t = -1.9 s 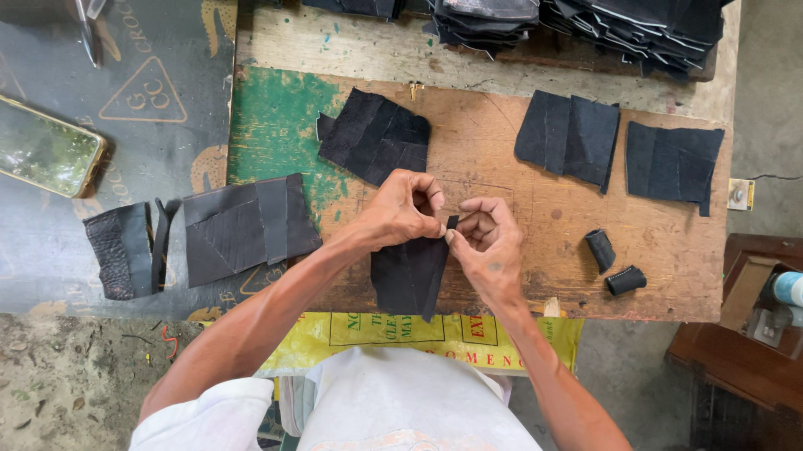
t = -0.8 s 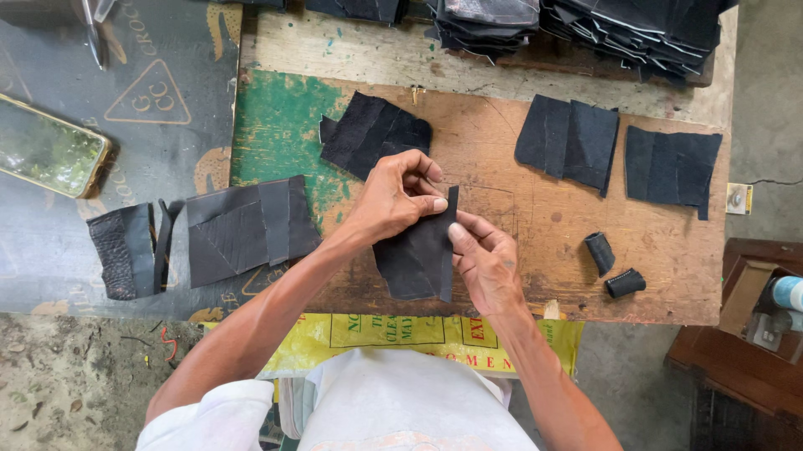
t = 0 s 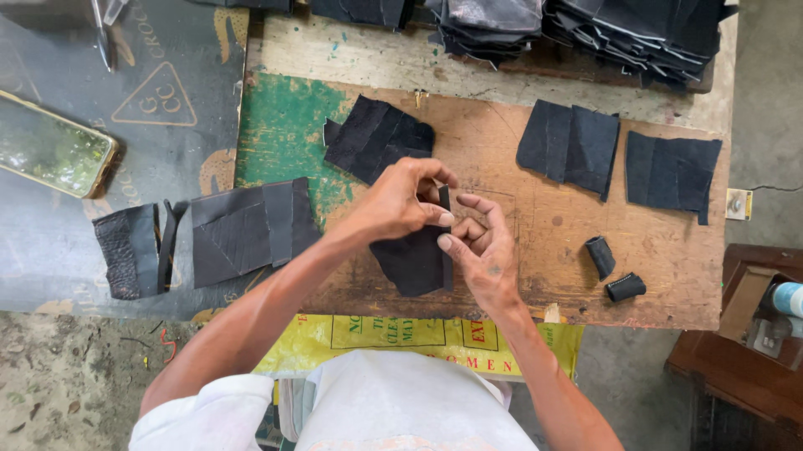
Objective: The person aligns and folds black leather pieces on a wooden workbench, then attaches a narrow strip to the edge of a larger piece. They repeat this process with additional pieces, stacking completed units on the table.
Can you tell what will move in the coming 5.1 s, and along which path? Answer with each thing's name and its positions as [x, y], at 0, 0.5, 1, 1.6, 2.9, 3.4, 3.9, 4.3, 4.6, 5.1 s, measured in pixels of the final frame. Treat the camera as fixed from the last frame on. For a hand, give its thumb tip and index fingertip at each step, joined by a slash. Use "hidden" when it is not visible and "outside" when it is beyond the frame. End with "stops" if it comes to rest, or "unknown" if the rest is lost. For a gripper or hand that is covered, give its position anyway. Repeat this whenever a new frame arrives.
black leather piece with narrow edge strip: [414, 256] [407, 235] [405, 252] [430, 211] [284, 173] [291, 103] [379, 166] [416, 196] stops
black patchwork leather piece with textured end: [380, 138] [380, 138] [380, 138] [380, 138] [381, 150] [403, 123] [503, 200] [510, 199] stops
left hand: [443, 220]/[447, 193] [429, 189]/[420, 159] [430, 215]/[426, 170] [413, 279]/[409, 261] [327, 205]/[306, 185] [331, 127]/[311, 99] [400, 201]/[391, 169] [431, 237]/[428, 203] stops
right hand: [441, 239]/[461, 202] [431, 255]/[451, 220] [447, 214]/[457, 183] [478, 184]/[497, 169] [401, 195]/[423, 147] [449, 158]/[445, 131] [480, 230]/[495, 191] [481, 225]/[486, 203] stops

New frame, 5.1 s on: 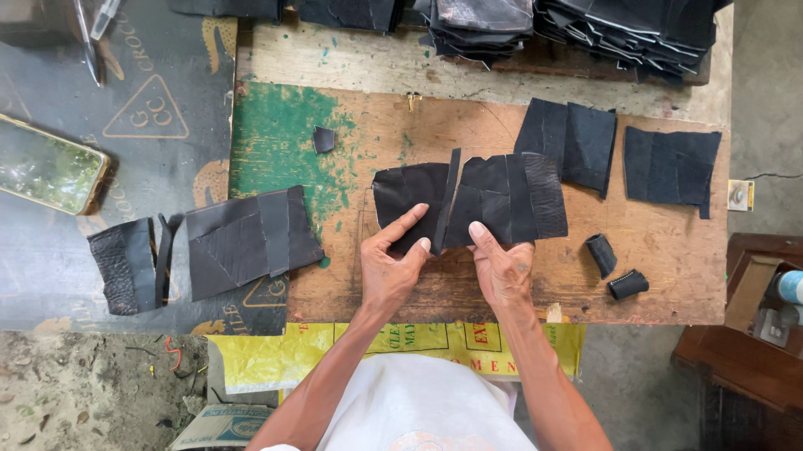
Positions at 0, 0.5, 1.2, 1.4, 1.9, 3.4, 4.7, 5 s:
left hand: [426, 242]/[425, 206] [427, 247]/[423, 205] [414, 242]/[423, 207] [409, 241]/[422, 207] [434, 246]/[425, 203] [433, 247]/[422, 201] [434, 236]/[419, 198] [436, 239]/[421, 201]
right hand: [475, 226]/[481, 206] [474, 225]/[479, 211] [475, 229]/[479, 220] [475, 229]/[477, 222] [474, 228]/[482, 212] [457, 238]/[465, 227] [453, 236]/[465, 218] [453, 239]/[464, 219]

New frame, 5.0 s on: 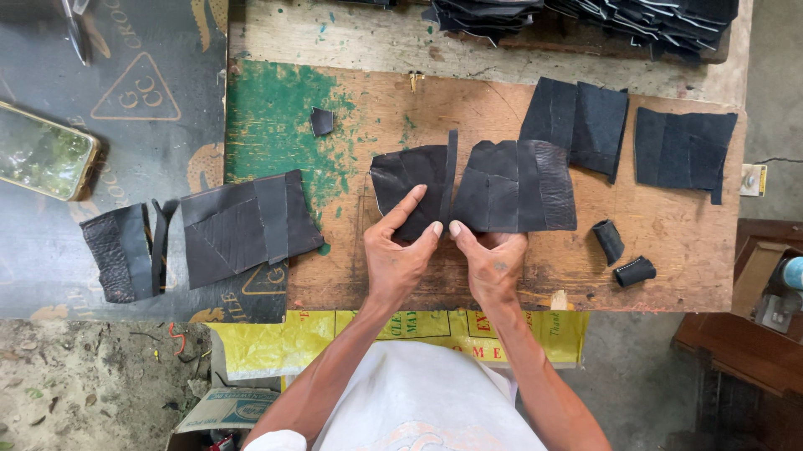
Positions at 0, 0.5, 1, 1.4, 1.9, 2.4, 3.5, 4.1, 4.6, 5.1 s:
black leather piece with narrow edge strip: [410, 185] [410, 185] [410, 185] [410, 181] [413, 180] [415, 178] [410, 224] stops
left hand: [439, 225]/[423, 186] [441, 221]/[424, 187] [442, 217]/[424, 186] [437, 211]/[422, 183] [441, 211]/[425, 184] [446, 207]/[425, 185] [436, 224]/[466, 162] [438, 215]/[452, 175] stops
right hand: [456, 225]/[468, 205] [452, 223]/[462, 207] [450, 226]/[458, 212] [466, 209]/[479, 188] [471, 212]/[485, 191] [467, 210]/[482, 192] [468, 225]/[482, 205] [459, 228]/[469, 218] stops

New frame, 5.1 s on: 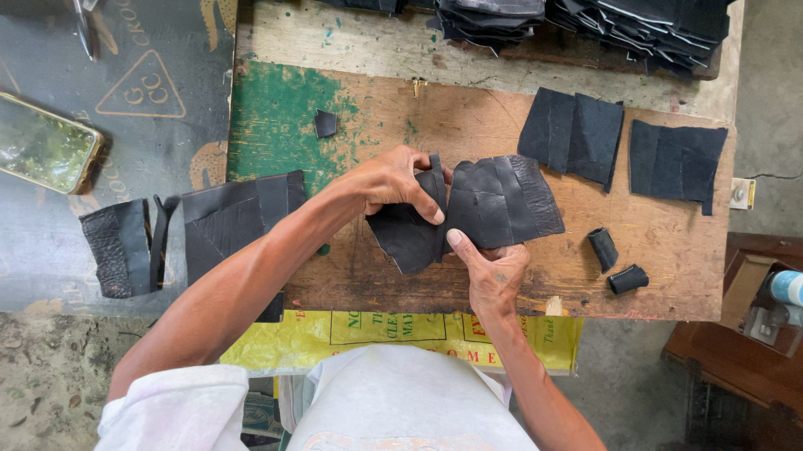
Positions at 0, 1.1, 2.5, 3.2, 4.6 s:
black leather piece with narrow edge strip: [406, 231] [410, 233] [405, 233] [388, 234] [390, 236]
black patchwork leather piece with textured end: [503, 202] [497, 207] [507, 206] [464, 215] [471, 240]
right hand: [454, 236]/[467, 218] [457, 245]/[467, 214] [461, 230]/[468, 232] [461, 298]/[460, 276] [455, 219]/[454, 203]

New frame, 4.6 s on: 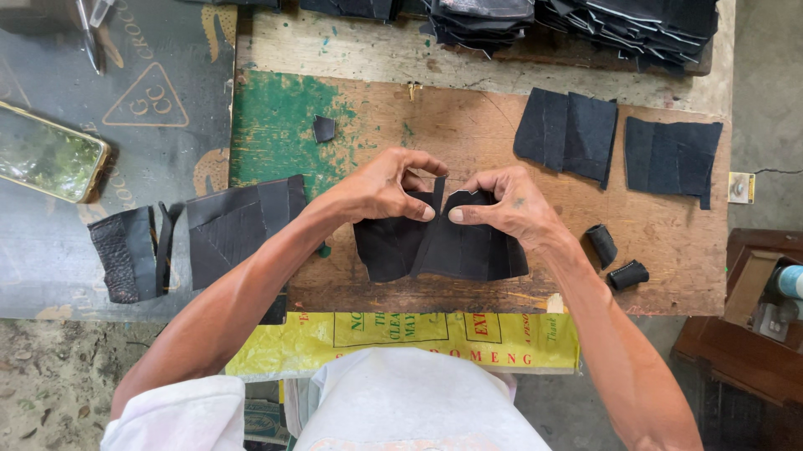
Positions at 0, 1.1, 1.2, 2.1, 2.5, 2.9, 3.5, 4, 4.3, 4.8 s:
black leather piece with narrow edge strip: [391, 238] [394, 244] [394, 245] [390, 240] [391, 242] [390, 238] [390, 237] [389, 238] [397, 228] [400, 223]
black patchwork leather piece with textured end: [472, 241] [469, 247] [468, 246] [467, 244] [467, 244] [468, 242] [467, 242] [464, 243] [472, 236] [480, 202]
left hand: [427, 217]/[446, 173] [431, 220]/[448, 183] [434, 218]/[447, 180] [432, 211]/[447, 170] [433, 213]/[447, 170] [435, 203]/[447, 161] [434, 203]/[448, 164] [432, 208]/[449, 169] [432, 206]/[444, 151] [397, 209]/[397, 178]
right hand: [455, 219]/[453, 204] [456, 224]/[453, 206] [455, 223]/[454, 205] [452, 217]/[452, 204] [449, 219]/[451, 207] [450, 211]/[449, 202] [451, 212]/[453, 203] [448, 215]/[450, 209] [456, 208]/[453, 196] [445, 217]/[447, 179]

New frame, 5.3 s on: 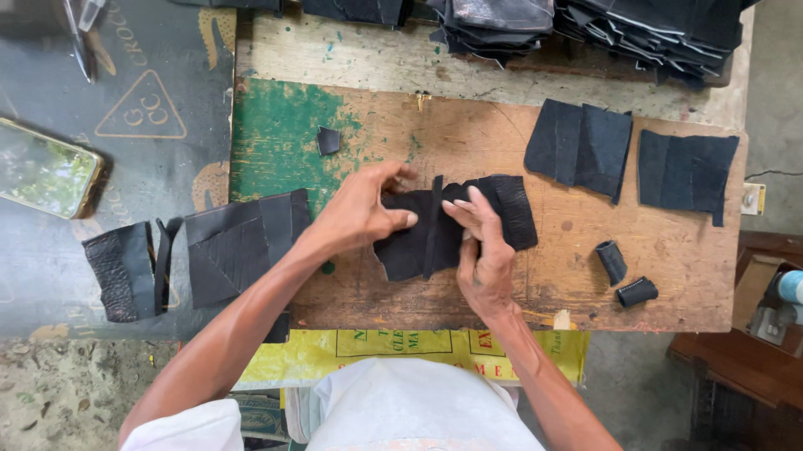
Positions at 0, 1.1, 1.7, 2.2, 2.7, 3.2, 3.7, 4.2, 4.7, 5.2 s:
black leather piece with narrow edge strip: [406, 236] [405, 232] [395, 215] [383, 211] stops
black patchwork leather piece with textured end: [487, 217] [487, 219] [462, 213] [470, 215] stops
small black rubbing tool: [329, 140] [329, 140] [329, 140] [328, 135] [419, 183] [414, 206] [429, 171] [417, 202] [404, 235] [408, 248]
left hand: [413, 218]/[413, 177] [386, 235]/[392, 202] [376, 205]/[381, 169] [335, 130]/[315, 126] [421, 189]/[407, 197] [415, 196]/[402, 204] [418, 190]/[403, 199] [364, 302]/[359, 302] [404, 241]/[388, 252] [410, 238]/[398, 245]
right hand: [464, 228]/[468, 185] [448, 242]/[445, 190] [497, 206]/[502, 159] [487, 227]/[501, 196] [441, 203]/[440, 188] [438, 210]/[436, 194] [436, 208]/[435, 193] [443, 204]/[446, 176] [439, 228]/[439, 217] [431, 223]/[430, 214]

